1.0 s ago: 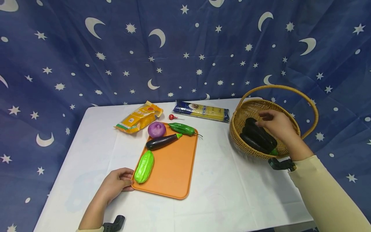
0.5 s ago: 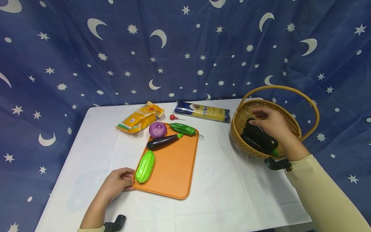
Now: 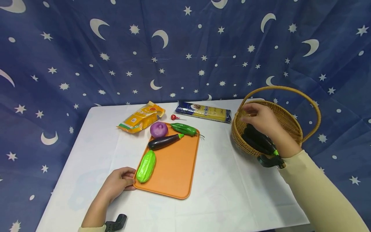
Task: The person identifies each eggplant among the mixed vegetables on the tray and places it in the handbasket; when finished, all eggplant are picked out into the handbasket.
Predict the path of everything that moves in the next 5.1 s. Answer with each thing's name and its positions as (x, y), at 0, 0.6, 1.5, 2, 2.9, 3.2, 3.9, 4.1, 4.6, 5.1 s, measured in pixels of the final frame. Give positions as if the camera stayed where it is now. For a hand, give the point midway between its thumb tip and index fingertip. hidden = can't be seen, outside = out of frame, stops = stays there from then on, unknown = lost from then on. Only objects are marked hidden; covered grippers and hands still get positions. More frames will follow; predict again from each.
dark purple eggplant: (165, 141) (165, 141) (165, 141) (165, 141) (165, 141) (163, 142) (163, 144) (163, 144) (167, 140) (173, 135)
right hand: (240, 114) (222, 115) (196, 125) (184, 132) (167, 139) (165, 140) (163, 144) (164, 145) (166, 141) (172, 137)

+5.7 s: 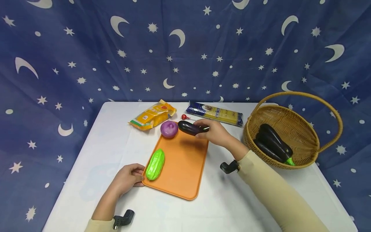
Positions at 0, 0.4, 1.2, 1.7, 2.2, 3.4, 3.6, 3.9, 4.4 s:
dark purple eggplant: (192, 129) (202, 123) (225, 117) (245, 117) (258, 119) (271, 126) (273, 126) (275, 128) (277, 130)
right hand: (194, 130) (203, 125) (227, 119) (247, 120) (259, 122) (273, 128) (274, 129) (277, 130) (278, 132)

